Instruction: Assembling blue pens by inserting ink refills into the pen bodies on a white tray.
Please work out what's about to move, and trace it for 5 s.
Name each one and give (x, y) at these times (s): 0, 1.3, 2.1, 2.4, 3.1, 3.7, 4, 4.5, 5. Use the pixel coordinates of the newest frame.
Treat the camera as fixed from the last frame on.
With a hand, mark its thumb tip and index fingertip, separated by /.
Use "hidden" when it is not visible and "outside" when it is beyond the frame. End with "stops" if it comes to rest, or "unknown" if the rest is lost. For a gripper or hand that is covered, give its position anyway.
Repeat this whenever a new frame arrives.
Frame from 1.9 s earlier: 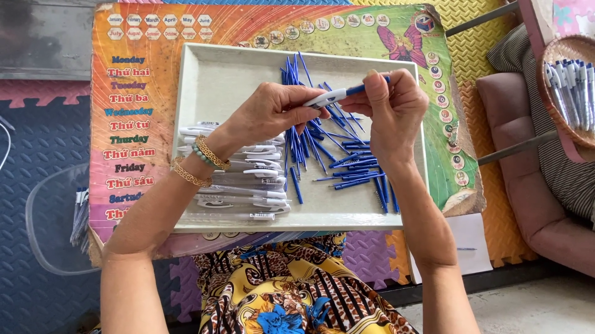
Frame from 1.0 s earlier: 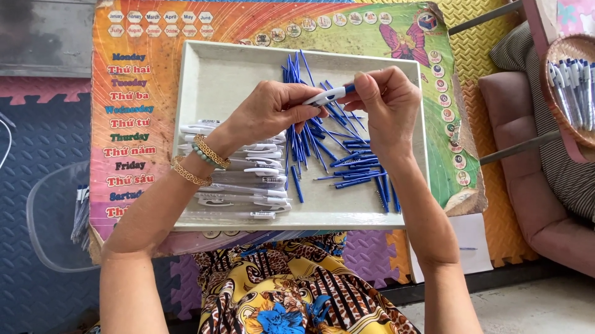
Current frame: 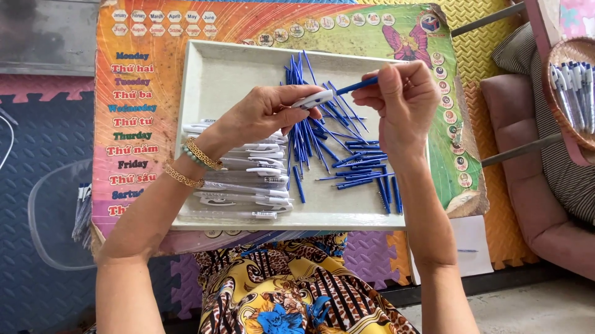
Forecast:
white and clear pen body: (311, 100) (311, 101) (318, 96) (167, 73) hidden hidden hidden hidden hidden
thin blue ink refill: hidden hidden hidden (348, 116) (344, 115) (465, 128) (460, 135) (458, 123) (452, 121)
left hand: (306, 118)/(323, 92) (300, 114)/(319, 87) (306, 109)/(323, 84) (166, 86)/(178, 58) (75, 135)/(59, 109) (381, 103)/(390, 100) (379, 104)/(380, 100) (381, 109)/(385, 109) (385, 120)/(392, 116)
right hand: (383, 75)/(387, 75) (363, 84)/(365, 73) (339, 104)/(340, 79) (366, 87)/(374, 66) (361, 122)/(357, 110) (447, 131)/(453, 130) (443, 138)/(450, 136) (444, 120)/(447, 119) (438, 120)/(442, 117)

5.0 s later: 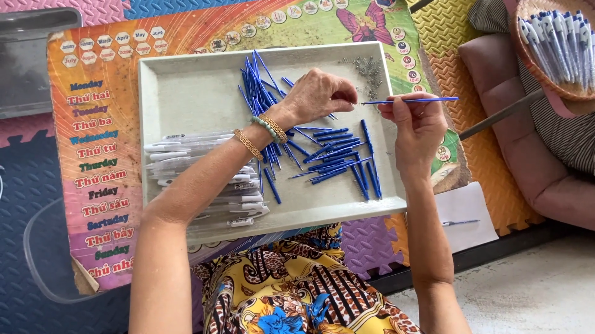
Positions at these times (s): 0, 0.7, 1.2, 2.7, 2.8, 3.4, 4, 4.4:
thin blue ink refill: (410, 100) (383, 98) (312, 116) (338, 94) (315, 98) hidden hidden hidden
small metal spring: (358, 103) (338, 106) (280, 131) hidden hidden hidden hidden hidden
white and clear pen body: hidden hidden (213, 134) (266, 99) (255, 109) (261, 104) (266, 118) (264, 121)
blue pen plunger: hidden hidden hidden hidden hidden (299, 138) (326, 100) (322, 97)
left hand: (351, 107)/(357, 101) (267, 112)/(275, 92) (222, 141)/(219, 128) (236, 112)/(177, 54) (266, 123)/(257, 83) (258, 117)/(264, 93) (265, 129)/(273, 97) (264, 131)/(277, 102)
right hand: (398, 100)/(403, 97) (372, 103)/(381, 96) (305, 120)/(309, 114) (309, 95)/(315, 90) (295, 100)/(301, 96) (310, 147)/(301, 130) (347, 90)/(337, 86) (339, 91)/(332, 82)

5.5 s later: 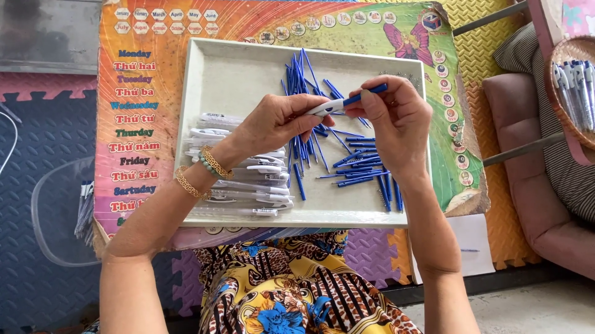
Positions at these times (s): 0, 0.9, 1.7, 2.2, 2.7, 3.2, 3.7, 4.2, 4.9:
white and clear pen body: (323, 109) (323, 96) (105, 83) hidden hidden hidden hidden hidden hidden
thin blue ink refill: hidden hidden hidden (339, 129) (455, 130) (465, 128) (448, 125) (407, 128) (364, 122)
small metal spring: hidden hidden hidden hidden hidden (409, 116) (407, 122) (360, 133) (326, 130)
left hand: (315, 119)/(333, 97) (318, 109)/(333, 89) (103, 97)/(104, 74) (76, 169)/(52, 154) (389, 105)/(397, 98) (403, 114)/(407, 113) (401, 125)/(409, 122) (263, 124)/(265, 114) (266, 124)/(263, 116)
right hand: (368, 95)/(364, 84) (345, 105)/(347, 78) (337, 116)/(336, 109) (355, 132)/(350, 123) (443, 130)/(449, 129) (460, 125)/(464, 125) (435, 122)/(441, 122) (396, 129)/(401, 125) (350, 126)/(352, 120)

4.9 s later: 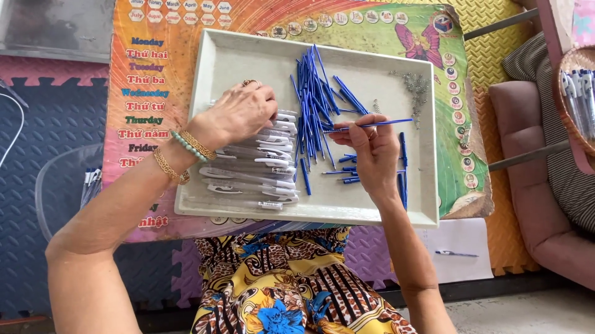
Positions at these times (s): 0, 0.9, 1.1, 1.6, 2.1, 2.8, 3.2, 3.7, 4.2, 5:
thin blue ink refill: (369, 124) (382, 104) (381, 98) hidden hidden hidden hidden hidden hidden hidden
white and clear pen body: (265, 113) (311, 121) (313, 120) (317, 104) (313, 103) (315, 118) (318, 125) (315, 122) stops
blue pen plunger: hidden hidden hidden hidden hidden (375, 113) (365, 122) (365, 106) (359, 107) (350, 106)
left hand: (270, 122)/(267, 114) (304, 122)/(309, 113) (304, 121)/(313, 113) (305, 113)/(314, 98) (303, 115)/(316, 97) (310, 130)/(323, 107) (311, 129)/(331, 111) (311, 136)/(330, 111) (309, 136)/(328, 115) (306, 133)/(324, 114)
right hand: (355, 128)/(357, 122) (357, 110)/(362, 105) (341, 110)/(342, 105) (331, 127)/(326, 114) (344, 134)/(351, 130) (371, 116)/(370, 105) (361, 126)/(359, 117) (374, 102)/(374, 94) (362, 104)/(365, 100) (350, 108)/(363, 86)

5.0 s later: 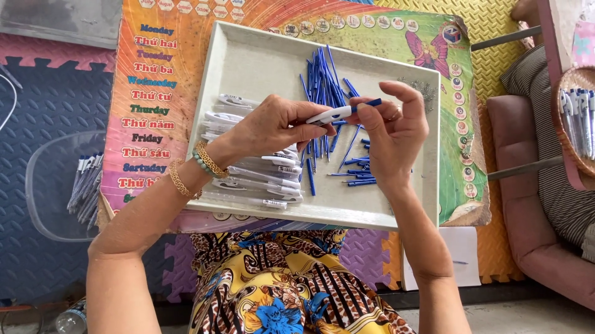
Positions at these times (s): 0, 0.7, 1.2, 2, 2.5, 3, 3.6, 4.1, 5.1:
white and clear pen body: (327, 116) (90, 61) hidden hidden hidden hidden hidden hidden hidden
thin blue ink refill: hidden hidden (371, 128) (367, 131) (447, 136) (446, 136) (465, 136) (440, 127) (393, 118)
small metal spring: hidden hidden hidden hidden hidden (387, 119) (409, 122) (406, 120) (348, 108)
white and clear pen body: hidden (266, 106) (266, 106) (266, 106) (266, 106) (266, 106) (266, 106) (266, 106) (280, 39)
left hand: (317, 129)/(336, 111) (104, 84)/(104, 63) (95, 180)/(91, 171) (340, 63)/(354, 45) (375, 125)/(379, 119) (387, 120)/(390, 117) (403, 122)/(412, 117) (400, 122)/(408, 104) (272, 30)/(266, 8)

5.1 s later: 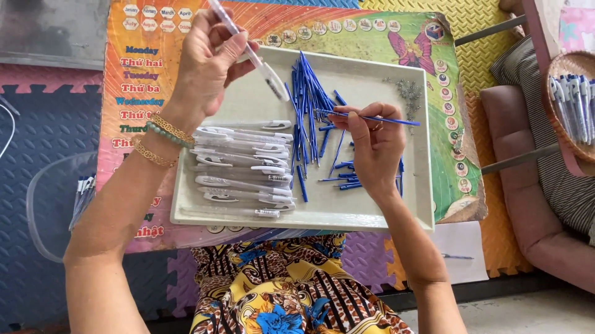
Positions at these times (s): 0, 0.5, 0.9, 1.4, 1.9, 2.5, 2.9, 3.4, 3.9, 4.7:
thin blue ink refill: (369, 118) (364, 119) (377, 99) hidden hidden hidden hidden hidden hidden hidden
white and clear pen body: (249, 50) (280, 81) (312, 83) (305, 94) (301, 84) (308, 103) (311, 107) (318, 109) (323, 104) (314, 103)
blue pen plunger: hidden hidden (332, 126) (332, 126) (330, 126) (339, 114) (342, 118) (334, 122) (374, 89) (365, 90)
left hand: (245, 42)/(237, 21) (263, 70)/(262, 66) (287, 94)/(287, 97) (302, 107)/(308, 87) (297, 97)/(306, 74) (319, 122)/(324, 110) (321, 122)/(329, 113) (327, 121)/(334, 113) (325, 110)/(337, 94) (311, 111)/(325, 89)
right hand: (351, 119)/(364, 113) (337, 117)/(352, 111) (347, 93)/(354, 91) (338, 105)/(339, 92) (338, 131)/(332, 122) (343, 123)/(347, 108) (360, 115)/(349, 110) (337, 132)/(334, 118) (364, 97)/(375, 83) (384, 83)/(379, 75)

